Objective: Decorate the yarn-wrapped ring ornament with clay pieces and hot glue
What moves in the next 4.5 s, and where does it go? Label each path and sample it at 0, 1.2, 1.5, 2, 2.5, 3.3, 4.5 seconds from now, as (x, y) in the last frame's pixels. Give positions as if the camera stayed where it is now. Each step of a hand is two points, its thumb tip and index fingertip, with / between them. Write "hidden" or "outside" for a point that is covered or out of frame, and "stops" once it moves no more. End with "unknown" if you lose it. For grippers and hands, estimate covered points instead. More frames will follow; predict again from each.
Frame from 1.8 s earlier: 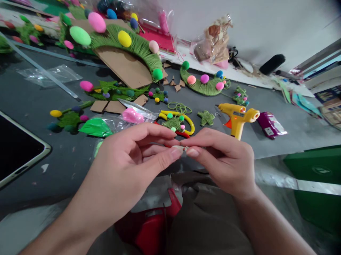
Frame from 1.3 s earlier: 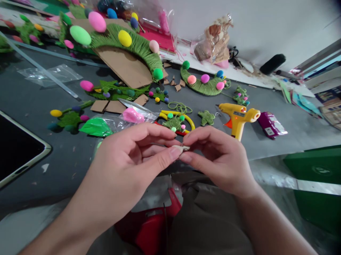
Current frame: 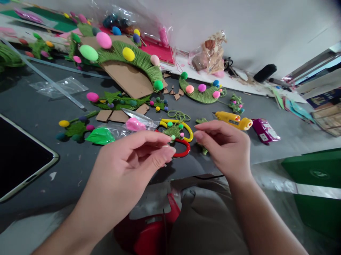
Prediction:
small beige clay ball: hidden hidden hidden (184, 135) (184, 135) (189, 135) (192, 138)
left hand: (174, 147)/(171, 143) (188, 133)/(186, 133) (184, 131)/(184, 133) (183, 131)/(184, 129) (185, 137)/(187, 130) stops
right hand: (195, 132)/(196, 130) (181, 140)/(178, 142) (185, 142)/(181, 141) (185, 145)/(183, 134) (185, 142)/(187, 137) (181, 143)/(184, 133) (187, 136)/(189, 136)

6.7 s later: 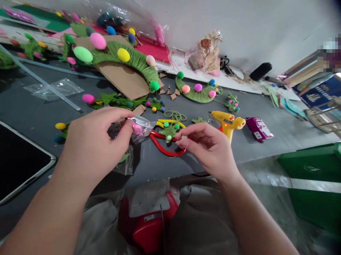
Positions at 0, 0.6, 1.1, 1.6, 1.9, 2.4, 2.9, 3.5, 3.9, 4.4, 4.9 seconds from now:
yellow hot glue gun: (228, 123) (228, 123) (228, 123) (228, 123) (228, 123) (228, 124) (229, 126) (233, 127) (232, 124) (236, 124) (208, 126)
small beige clay ball: hidden (181, 141) (181, 127) (170, 123) (161, 125) hidden hidden hidden (164, 130) hidden hidden
left hand: (128, 121)/(133, 115) (173, 146)/(179, 124) (176, 129)/(181, 132) (168, 129)/(169, 135) (161, 128)/(163, 121) (153, 128)/(157, 124) (159, 132)/(164, 132) (161, 132)/(165, 130) (158, 131)/(165, 131) (161, 132)/(167, 131) (160, 121)/(159, 117)
right hand: (181, 141)/(182, 134) (180, 136)/(177, 143) (194, 131)/(185, 150) (229, 134)/(239, 158) (218, 137)/(223, 139) unknown

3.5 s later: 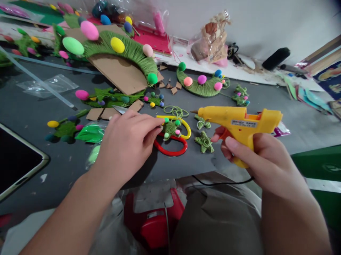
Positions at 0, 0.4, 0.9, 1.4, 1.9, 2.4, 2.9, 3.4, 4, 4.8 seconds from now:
yellow hot glue gun: (242, 123) (241, 119) (246, 119) (209, 122) (203, 121) (232, 115) (222, 122) (217, 135) (217, 136) (205, 134)
small beige clay ball: hidden (162, 127) hidden hidden hidden hidden hidden (183, 166) hidden hidden
left hand: (159, 129)/(163, 127) (155, 129)/(163, 128) (159, 129)/(165, 129) (156, 117)/(155, 113) (153, 117)/(154, 114) (147, 113)/(149, 108) (144, 114)/(145, 112) (193, 174)/(214, 146) (222, 228)/(227, 141) (224, 217)/(214, 127)
right hand: (224, 139)/(218, 140) (223, 129)/(223, 129) (227, 128)/(223, 126) (200, 134)/(214, 154) (191, 134)/(217, 153) (218, 131)/(217, 145) (208, 137)/(215, 154) (204, 155)/(208, 156) (208, 151)/(213, 154) (199, 154)/(214, 165)

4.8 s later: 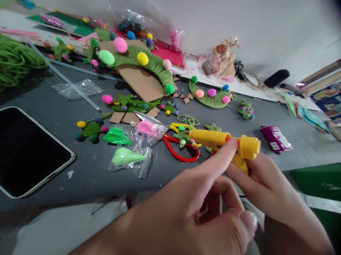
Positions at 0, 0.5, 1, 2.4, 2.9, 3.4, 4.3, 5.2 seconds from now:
yellow hot glue gun: (228, 145) (221, 139) (221, 138) (220, 140) (230, 141) (249, 141) (256, 145) (259, 136)
small beige clay ball: hidden hidden hidden (174, 124) (174, 127) hidden hidden (175, 132)
left hand: (250, 218)/(234, 139) (244, 202)/(223, 136) (236, 199)/(223, 134) (171, 125)/(176, 121) (170, 130)/(177, 124) (175, 137)/(184, 128) (174, 132)/(179, 136) (166, 133)/(175, 126)
right hand: (217, 162)/(230, 174) (214, 155)/(226, 168) (213, 154)/(229, 168) (207, 154)/(229, 168) (214, 156)/(234, 170) (232, 152)/(233, 160) (237, 156)/(242, 168) (244, 140)/(241, 149)

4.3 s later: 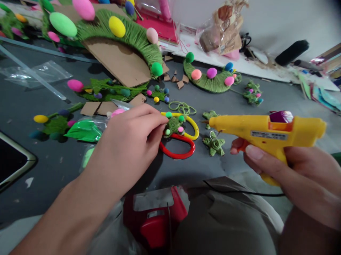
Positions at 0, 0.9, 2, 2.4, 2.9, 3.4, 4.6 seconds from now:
yellow hot glue gun: (269, 135) (271, 123) (259, 121) stops
green yarn star with colored clay balls: (173, 125) (173, 125) (173, 125) (174, 125) (177, 122) (179, 123) (180, 122)
left hand: (160, 123)/(168, 128) (150, 125)/(163, 116) (158, 133)/(161, 110) (157, 133)/(160, 109) (163, 133)/(165, 109) (176, 135)/(170, 109) (175, 116)/(160, 106)
right hand: (243, 151)/(248, 165) (251, 130)/(246, 140) (281, 140)/(287, 140) (183, 134)/(184, 126) (186, 130)/(185, 127) (188, 134)/(189, 127) (191, 134)/(190, 130)

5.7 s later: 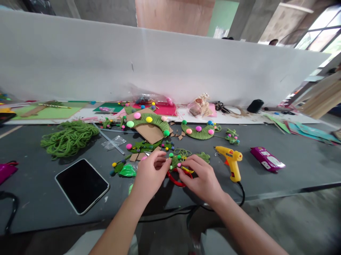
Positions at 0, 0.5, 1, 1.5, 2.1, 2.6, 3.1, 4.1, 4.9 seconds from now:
green yarn star with colored clay balls: (175, 162) (181, 159) (194, 143) (197, 133) (190, 119) (185, 131) (194, 138) (192, 143) (192, 143)
plain green yarn star: (204, 157) (204, 157) (204, 157) (204, 157) (204, 157) (204, 157) (204, 157) (201, 159) (180, 172)
left hand: (172, 159)/(168, 157) (164, 157)/(162, 153) (151, 167)/(151, 164) (145, 177)/(147, 175) (162, 169)/(160, 155) (178, 178)/(177, 187) (166, 190)/(149, 212) (148, 177)/(148, 175) (140, 191)/(145, 184)
right hand: (182, 168)/(180, 168) (188, 164)/(189, 167) (196, 145)/(198, 148) (200, 135)/(201, 137) (196, 132)/(197, 132) (188, 137)/(189, 138) (196, 142)/(198, 145) (198, 163)/(197, 154) (178, 178)/(177, 169)

